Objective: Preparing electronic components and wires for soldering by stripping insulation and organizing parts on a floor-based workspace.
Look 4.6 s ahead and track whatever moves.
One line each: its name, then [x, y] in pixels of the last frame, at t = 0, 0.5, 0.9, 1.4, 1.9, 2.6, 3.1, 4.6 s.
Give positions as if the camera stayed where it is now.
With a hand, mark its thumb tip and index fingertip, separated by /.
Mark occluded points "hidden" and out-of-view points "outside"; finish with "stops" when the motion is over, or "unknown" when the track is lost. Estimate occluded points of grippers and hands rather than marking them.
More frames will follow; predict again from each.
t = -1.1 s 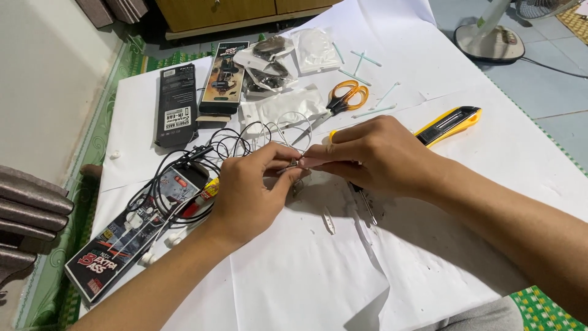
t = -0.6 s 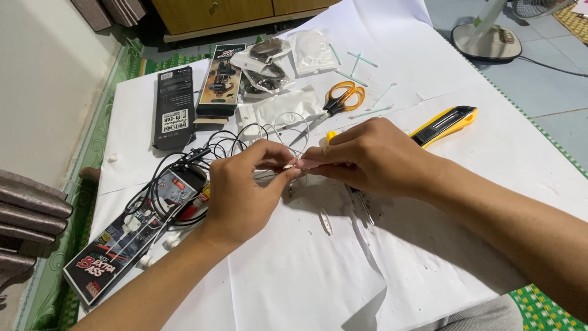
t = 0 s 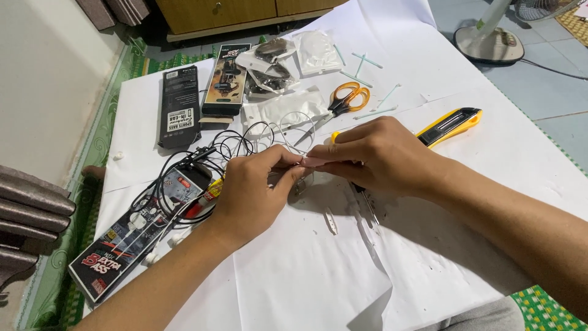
pink pen-shaped craft knife: [322, 162] [324, 161] [323, 160] [326, 157] [330, 146] [335, 145] [335, 149] [328, 151]
left hand: [304, 168]/[301, 164] [304, 166]/[300, 165] [305, 170]/[300, 163] [303, 168]/[299, 147] [302, 163]/[300, 149] [289, 155]/[294, 146] [283, 142]/[281, 142] [296, 169]/[285, 108]
right hand: [324, 164]/[301, 156] [323, 166]/[302, 155] [324, 163]/[304, 154] [323, 165]/[307, 154] [327, 153]/[317, 146] [327, 149]/[322, 146] [329, 153]/[322, 150] [327, 160]/[312, 155]

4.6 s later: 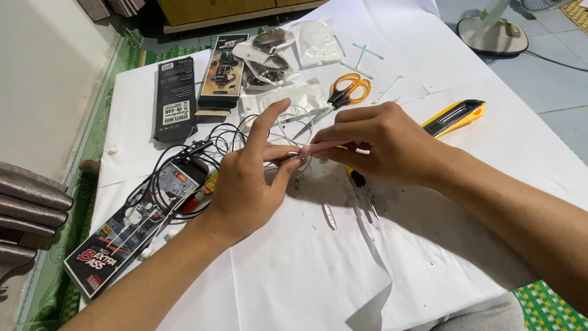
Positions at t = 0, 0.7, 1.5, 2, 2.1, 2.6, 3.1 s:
left hand: [294, 163]/[282, 101] [295, 167]/[304, 117] [295, 157]/[287, 118] [295, 163]/[298, 123] [295, 158]/[294, 119] stops

